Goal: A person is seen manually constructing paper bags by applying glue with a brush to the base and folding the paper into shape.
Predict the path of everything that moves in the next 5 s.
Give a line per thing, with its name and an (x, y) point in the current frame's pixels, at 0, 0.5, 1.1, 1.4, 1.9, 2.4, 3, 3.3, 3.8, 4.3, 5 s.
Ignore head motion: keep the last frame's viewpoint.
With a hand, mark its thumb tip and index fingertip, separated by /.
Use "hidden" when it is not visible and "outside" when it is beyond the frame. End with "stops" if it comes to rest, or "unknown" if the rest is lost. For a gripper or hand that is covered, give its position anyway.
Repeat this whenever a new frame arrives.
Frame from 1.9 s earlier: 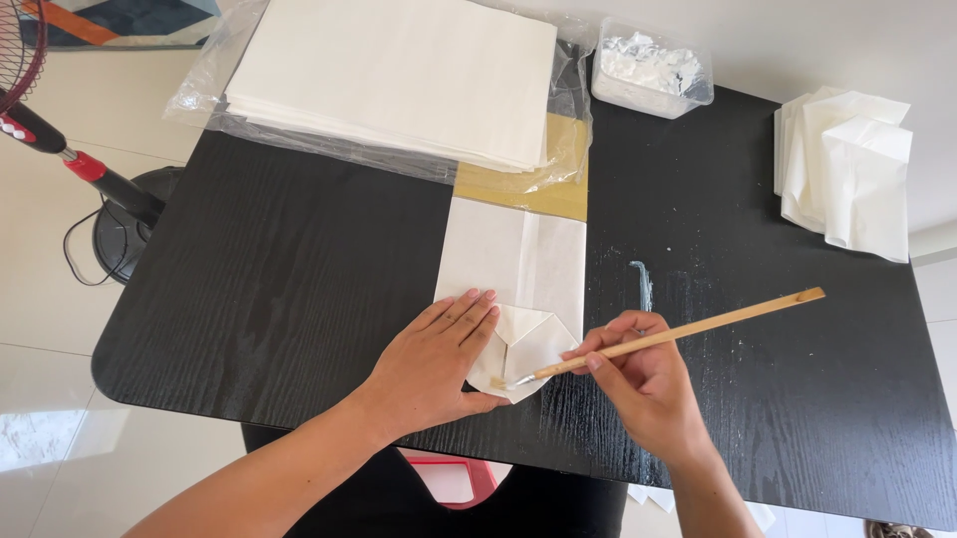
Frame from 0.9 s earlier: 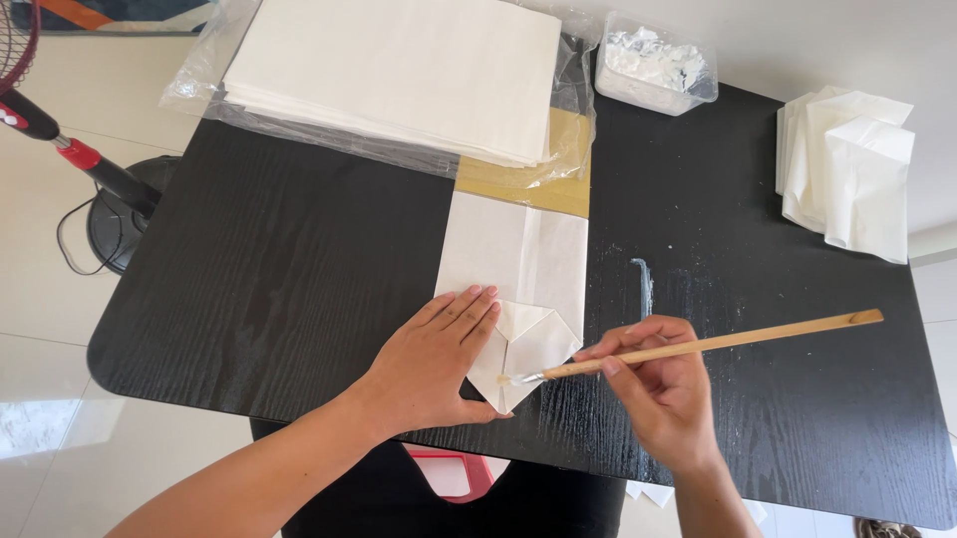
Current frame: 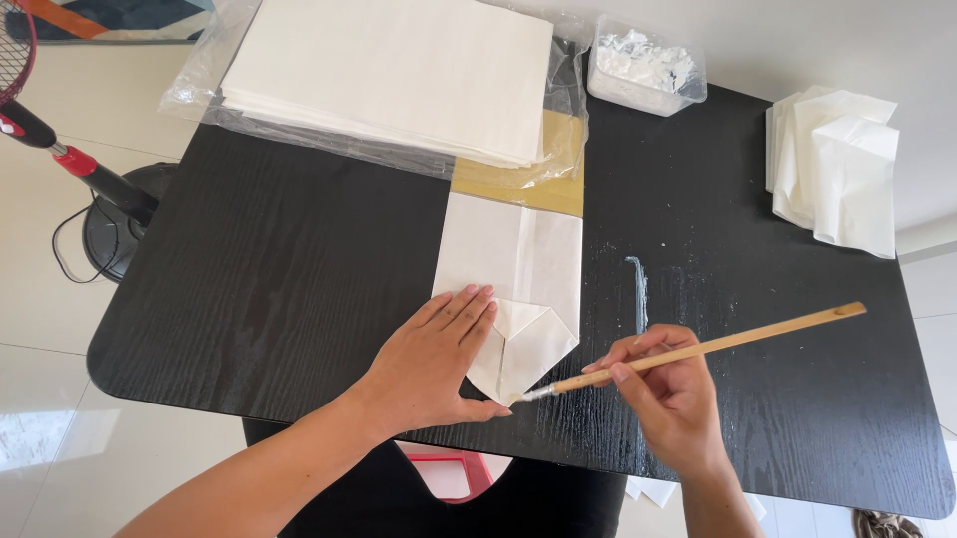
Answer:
wooden glue brush: (688, 351) (656, 362) (681, 374) (672, 376) (680, 383) (666, 374) (671, 370) (678, 368) (673, 363) (672, 353) (669, 361)
right hand: (618, 368)/(635, 350) (602, 367)/(621, 368) (621, 376)/(641, 380) (599, 373)/(622, 379) (614, 390)/(635, 392) (616, 376)/(634, 379) (622, 368)/(639, 375) (621, 371)/(642, 374) (622, 362)/(640, 366) (618, 354)/(634, 355) (600, 367)/(620, 369)

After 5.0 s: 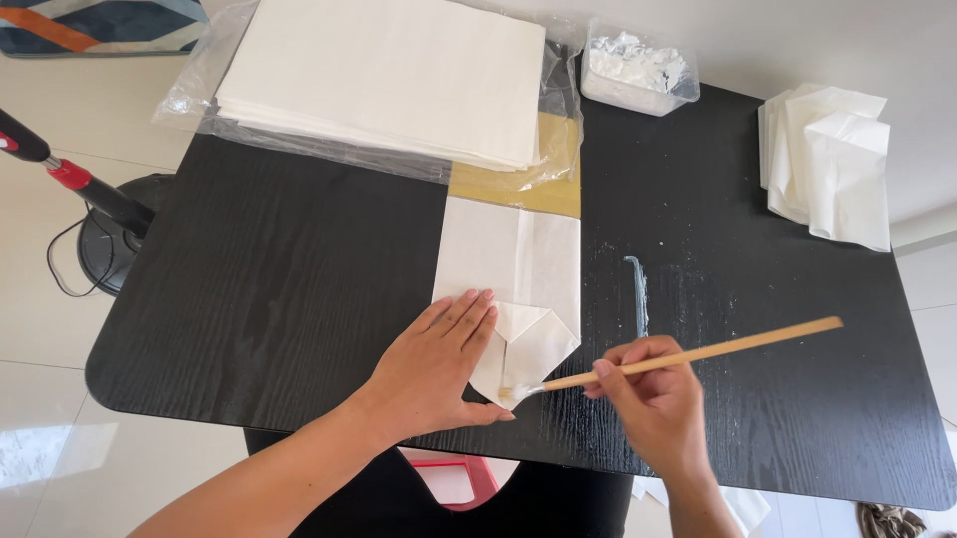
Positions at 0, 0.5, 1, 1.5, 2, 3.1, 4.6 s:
wooden glue brush: (671, 359) (699, 365) (707, 373) (698, 371) (660, 364) (730, 377) (722, 370)
right hand: (603, 367)/(623, 368) (617, 367)/(641, 372) (618, 372)/(639, 383) (611, 372)/(636, 374) (583, 368)/(609, 369) (638, 375)/(643, 388) (625, 364)/(653, 377)

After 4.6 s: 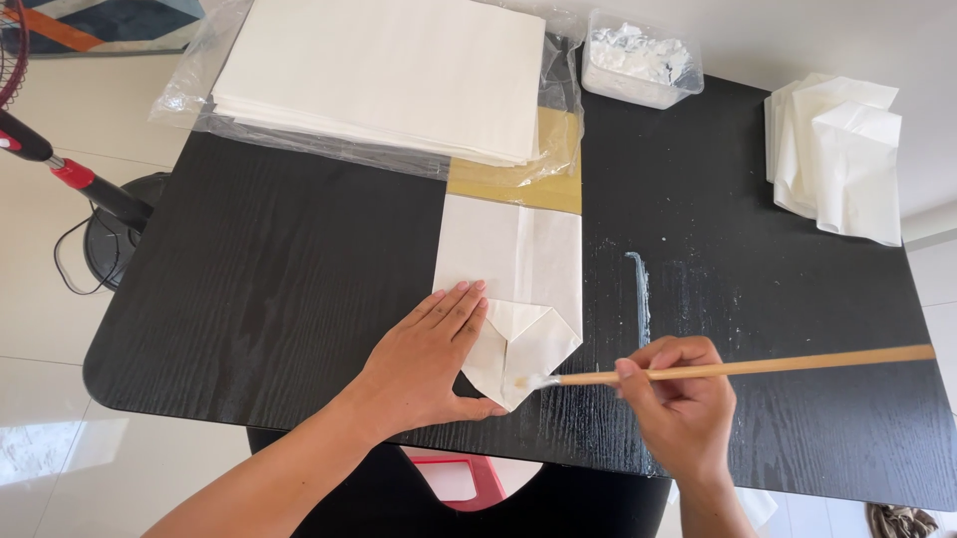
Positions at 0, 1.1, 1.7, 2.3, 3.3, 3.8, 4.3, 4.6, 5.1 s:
wooden glue brush: (724, 369) (689, 367) (674, 374) (691, 385) (777, 114) (711, 106) (707, 120) (677, 120) (690, 137)
white paper bag: (508, 293) (511, 293) (510, 292) (512, 293) (509, 358) (512, 354) (515, 355) (520, 353) (513, 347)
left hand: (504, 411)/(486, 300) (500, 430)/(488, 300) (494, 444)/(488, 299) (492, 447)/(487, 299) (480, 426)/(484, 372) (517, 453)/(484, 371) (525, 432)/(496, 370) (532, 421)/(503, 365) (534, 423)/(495, 370)
right hand: (624, 363)/(653, 376) (611, 370)/(637, 373) (590, 381)/(616, 381) (602, 389)/(626, 386) (748, 84)/(749, 84) (684, 103)/(698, 80) (666, 207)/(737, 148) (664, 156)/(719, 124) (679, 164)/(692, 154)

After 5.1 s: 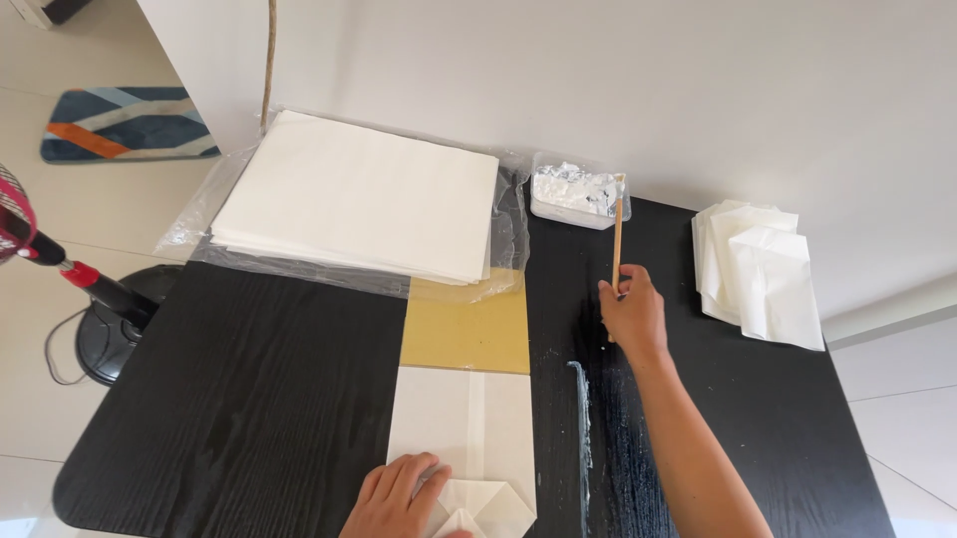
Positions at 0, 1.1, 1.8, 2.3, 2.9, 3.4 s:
wooden glue brush: (616, 257) (627, 229) stops
white paper bag: (464, 451) (458, 449) (451, 505) (454, 518) outside outside
yellow cardboard template: (467, 329) (467, 329) (460, 375) (440, 441) (435, 469) (453, 471)
left hand: (480, 533)/(448, 474) (474, 535)/(448, 518) outside outside outside/(370, 519) outside
right hand: (605, 282)/(619, 272) (608, 285)/(654, 278) (476, 355)/(508, 298) (523, 463)/(523, 470) outside/(481, 496) outside/(491, 500)

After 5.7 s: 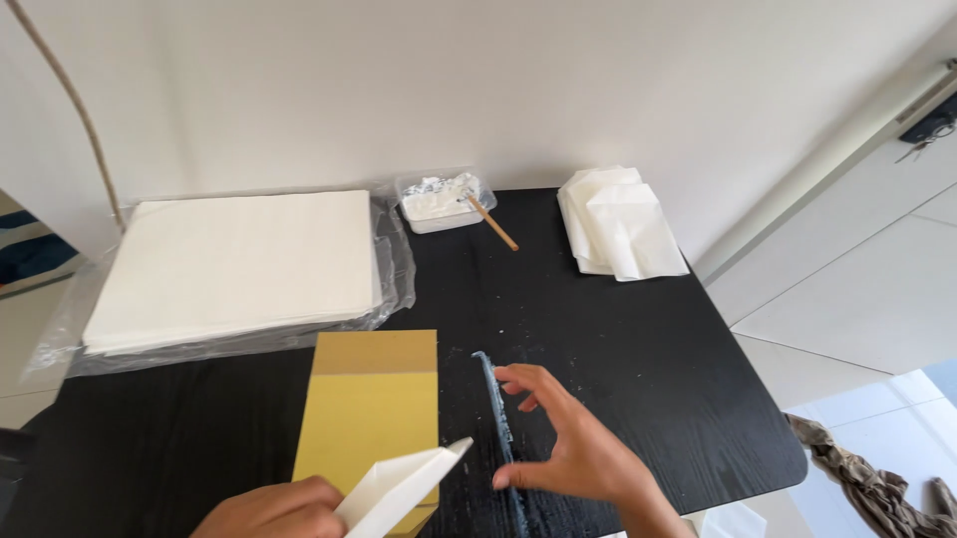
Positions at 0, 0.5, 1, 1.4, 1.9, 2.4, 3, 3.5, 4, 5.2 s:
white paper bag: (398, 490) (646, 275) (620, 227) (610, 215) (590, 267) stops
yellow cardboard template: (371, 418) (371, 418) (371, 418) (371, 418) (394, 433) (394, 490) (389, 394) stops
left hand: (350, 527)/outside (357, 480)/(332, 423) (328, 453)/(326, 413) (296, 497)/(315, 455) (369, 532)/(320, 473) (371, 516)/(331, 452) (362, 370)/(311, 329) (299, 341)/(289, 362) (307, 310)/(299, 319) (291, 299)/(296, 313)
right hand: (492, 483)/(492, 379) (672, 295)/(678, 305) (635, 244)/(675, 237) (620, 252)/(662, 238) outside/(450, 460) (397, 530)/(437, 435) (414, 505)/(404, 474) (418, 490)/(412, 466) stops

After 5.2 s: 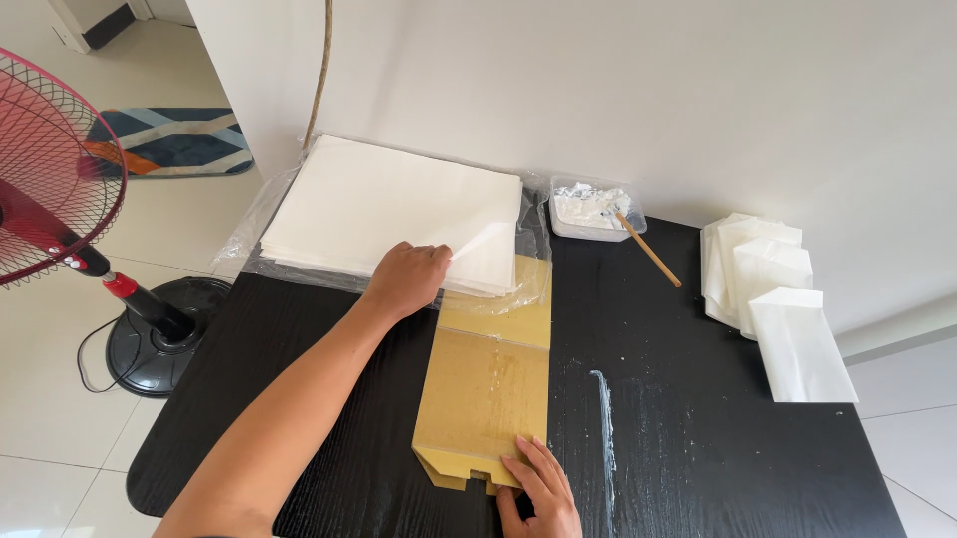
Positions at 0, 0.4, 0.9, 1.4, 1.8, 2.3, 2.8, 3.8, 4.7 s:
white paper sheet: (398, 209) (385, 309) (280, 443) (345, 448) (404, 470) (425, 472) (431, 469) stops
left hand: (428, 264)/(429, 278) (359, 367)/(356, 363) outside (372, 514)/(371, 465) (395, 506)/(377, 451) (401, 495)/(399, 441) (405, 490)/(402, 437) (408, 490)/(405, 436) (407, 488)/(389, 430)
right hand: (504, 485)/(504, 460) (513, 480)/(504, 458) (532, 452)/(526, 434) (525, 457)/(517, 441) (508, 503)/(500, 485) (506, 497)/(500, 482) (513, 496)/(505, 478) (515, 494)/(508, 477) (507, 501)/(499, 486)

